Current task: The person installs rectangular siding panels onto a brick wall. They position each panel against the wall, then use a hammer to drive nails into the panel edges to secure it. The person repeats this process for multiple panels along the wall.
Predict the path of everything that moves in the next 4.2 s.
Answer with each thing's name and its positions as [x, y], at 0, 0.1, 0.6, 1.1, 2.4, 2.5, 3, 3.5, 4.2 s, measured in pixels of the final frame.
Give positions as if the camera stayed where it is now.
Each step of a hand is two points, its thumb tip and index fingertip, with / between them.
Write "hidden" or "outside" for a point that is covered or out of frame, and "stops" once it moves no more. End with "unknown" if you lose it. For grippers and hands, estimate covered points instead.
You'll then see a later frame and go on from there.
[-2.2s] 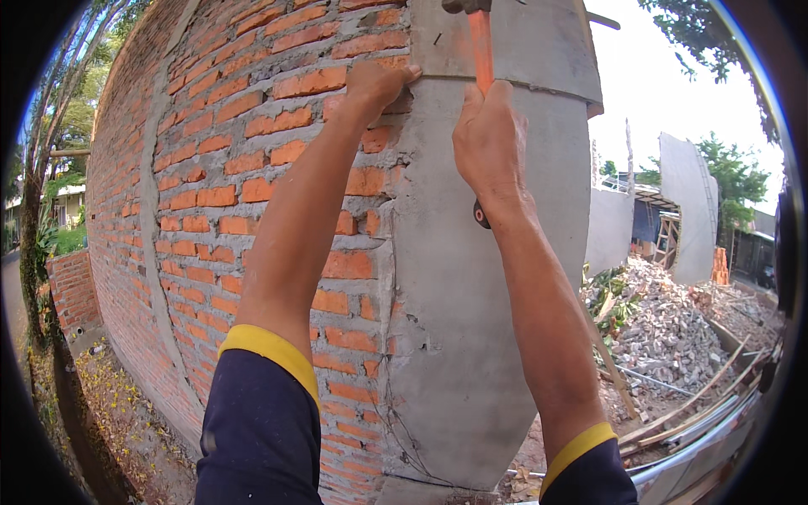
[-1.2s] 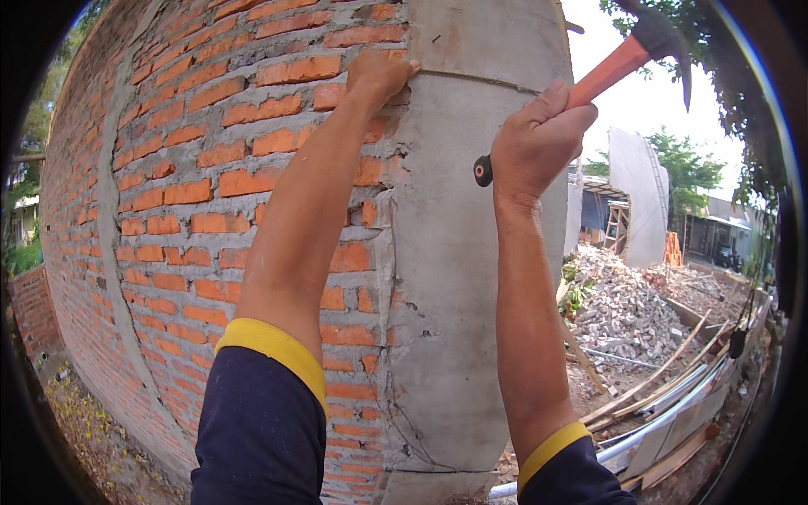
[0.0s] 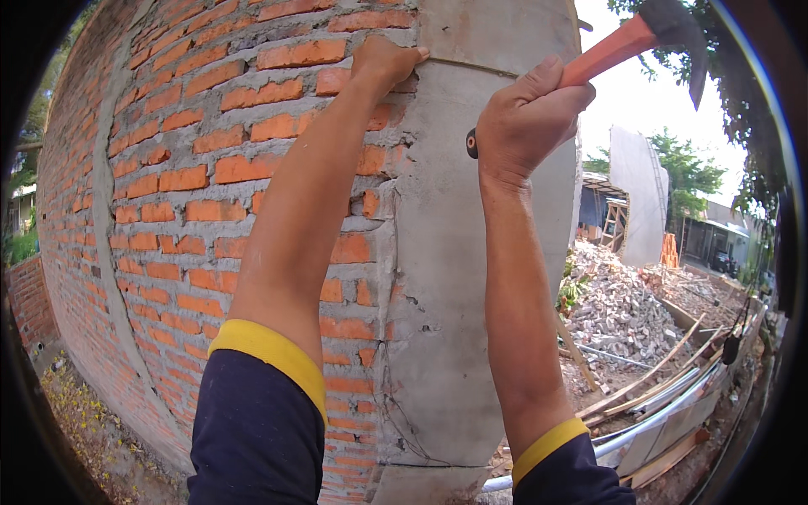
claw hammer with orange and black handle: [578, 73] [572, 72] [502, 77] [519, 67] [556, 64] [628, 91] [694, 312] [636, 412] [455, 469]
left hand: [426, 52]/[394, 66] [425, 58]/[395, 67] [422, 53]/[391, 63] [422, 52]/[389, 66] [427, 60]/[394, 71] [426, 57]/[394, 70] [408, 65]/[378, 85] [330, 345]/[338, 377] outside
right hand: [527, 59]/[533, 76] [538, 56]/[543, 75] [487, 71]/[497, 92] [492, 64]/[500, 82] [526, 63]/[539, 89] [608, 89]/[612, 112] [682, 320]/[676, 330] [617, 423]/[615, 429] [435, 474]/[444, 478]

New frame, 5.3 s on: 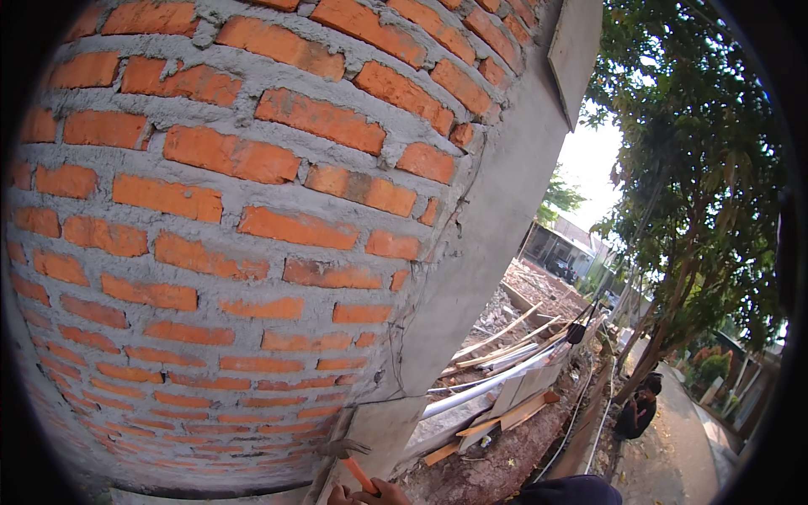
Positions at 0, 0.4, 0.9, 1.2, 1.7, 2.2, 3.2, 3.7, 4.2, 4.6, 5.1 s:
claw hammer with orange and black handle: [364, 481] [358, 492] [341, 496] [349, 488] [345, 472] [334, 466] [371, 459] [415, 417] [396, 427] [412, 422] [543, 243]
left hand: [341, 486]/[349, 482] [349, 479]/[355, 481] [333, 483]/[335, 489] [340, 476]/[343, 483] [352, 461]/[360, 470] [352, 456]/[357, 463] [364, 448]/[365, 450] [397, 409]/[393, 397] [387, 424]/[385, 415] [386, 427]/[391, 427] [474, 257]/[463, 263]
right hand: [356, 483]/[362, 477] [354, 499]/[358, 492] [488, 270]/[497, 250] [550, 99]/[563, 71] [552, 66]/[540, 41] [564, 65]/[564, 59] [472, 346]/[472, 328] [399, 428]/[404, 416] [382, 436]/[389, 424] [393, 428]/[397, 424] [541, 237]/[530, 245]

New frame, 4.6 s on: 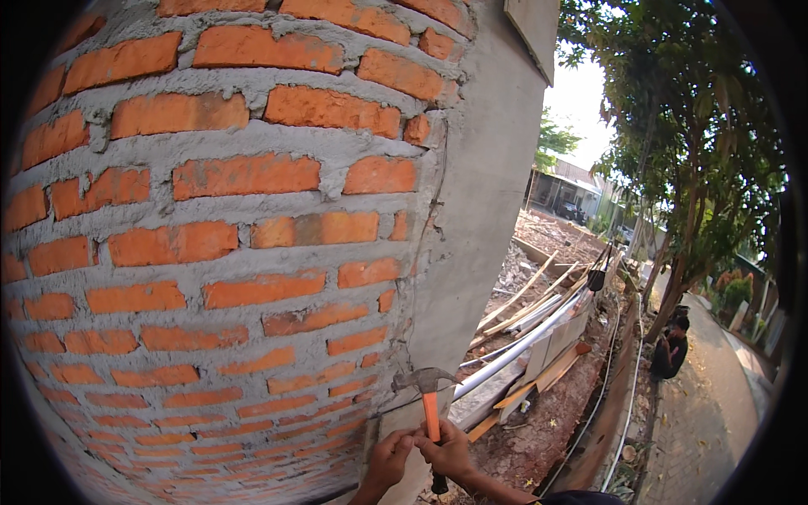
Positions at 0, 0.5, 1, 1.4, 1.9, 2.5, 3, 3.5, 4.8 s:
claw hammer with orange and black handle: [433, 427] [538, 229] [545, 74] [531, 74] [533, 43] [515, 36] [515, 38] [508, 41] [504, 59]
left hand: [408, 437]/[415, 433] [456, 270]/[447, 277] outside outside outside outside [500, 13]/outside [510, 2]/outside outside
right hand: [415, 437]/[420, 431] [533, 224]/[524, 233] [535, 59]/[542, 70] [521, 59]/[531, 64] [510, 28]/[516, 37] [495, 14]/[505, 27] [502, 16]/[508, 19] [503, 14]/[509, 17] [506, 9]/[503, 19]

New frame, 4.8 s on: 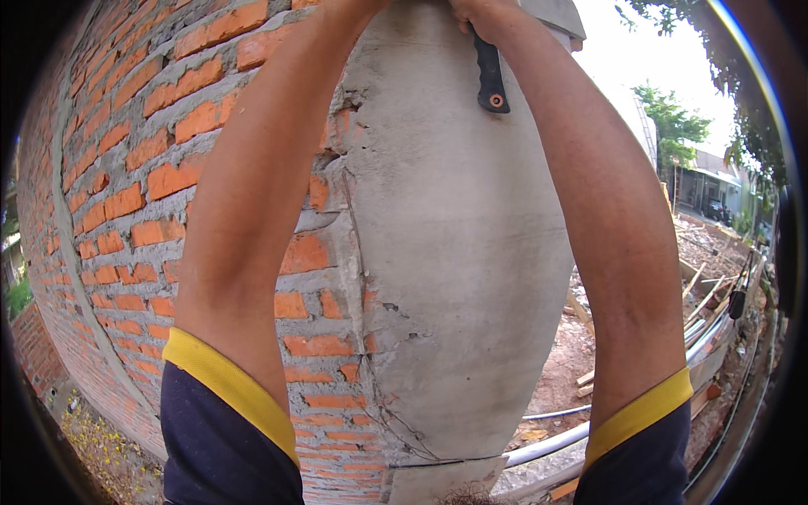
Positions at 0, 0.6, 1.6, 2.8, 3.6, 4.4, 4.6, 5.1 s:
claw hammer with orange and black handle: [482, 28] [543, 43] [551, 48] [544, 51] [522, 11] [502, 23] [538, 41] [505, 448]
right hand: outside outside outside outside outside outside [512, 10]/[521, 13] [490, 457]/[487, 442]

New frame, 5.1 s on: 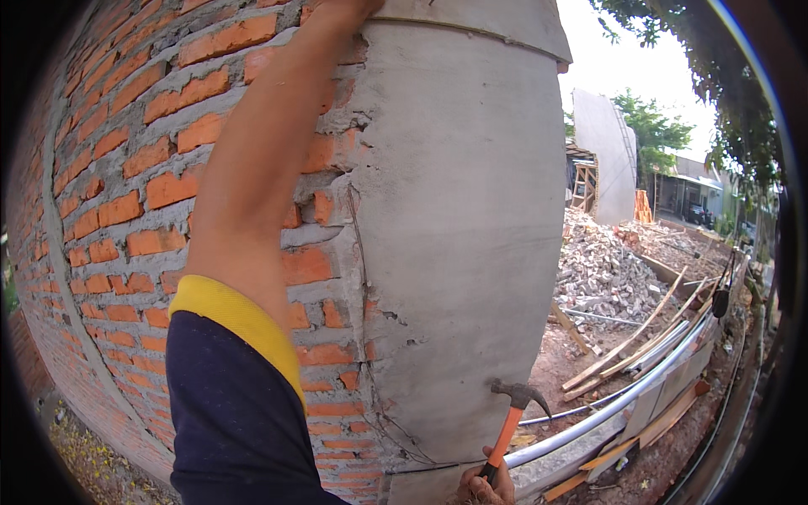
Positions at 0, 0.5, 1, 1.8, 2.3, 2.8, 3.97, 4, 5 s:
claw hammer with orange and black handle: [501, 447] [559, 107] [584, 49] [577, 58] [509, 75] [599, 84] [501, 78] [518, 77] [502, 80]
right hand: [488, 456]/[483, 442] [560, 148]/[570, 111] [547, 61]/[554, 51] [537, 70]/[549, 61] [500, 102]/[516, 93] [542, 84]/[556, 86] [484, 105]/[505, 110] [489, 99]/[511, 105] [489, 94]/[508, 103]

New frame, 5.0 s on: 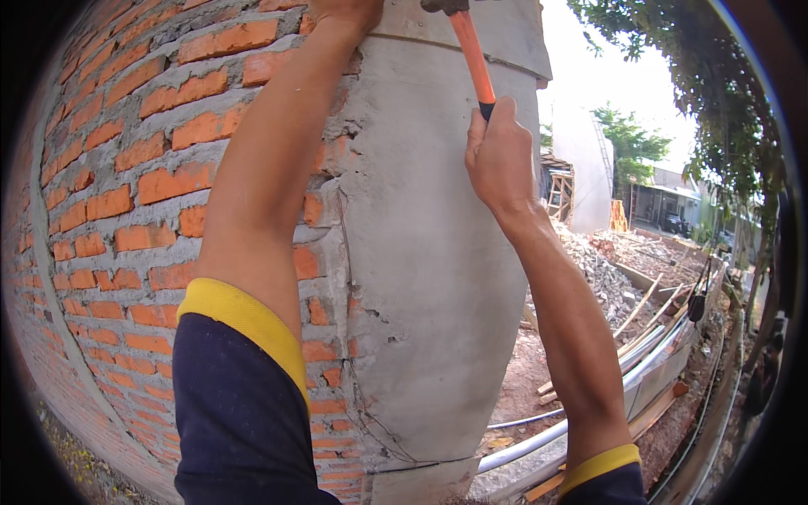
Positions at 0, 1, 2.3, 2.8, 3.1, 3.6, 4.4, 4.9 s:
claw hammer with orange and black handle: [485, 96] hidden hidden outside hidden hidden hidden hidden
left hand: outside [407, 317]/[409, 314] outside outside outside [368, 504]/[366, 502] [479, 504]/[473, 503] [487, 502]/[480, 502]
right hand: [471, 109]/[488, 117] outside outside outside [425, 470]/[428, 449] outside outside/[444, 504] outside/[444, 497]

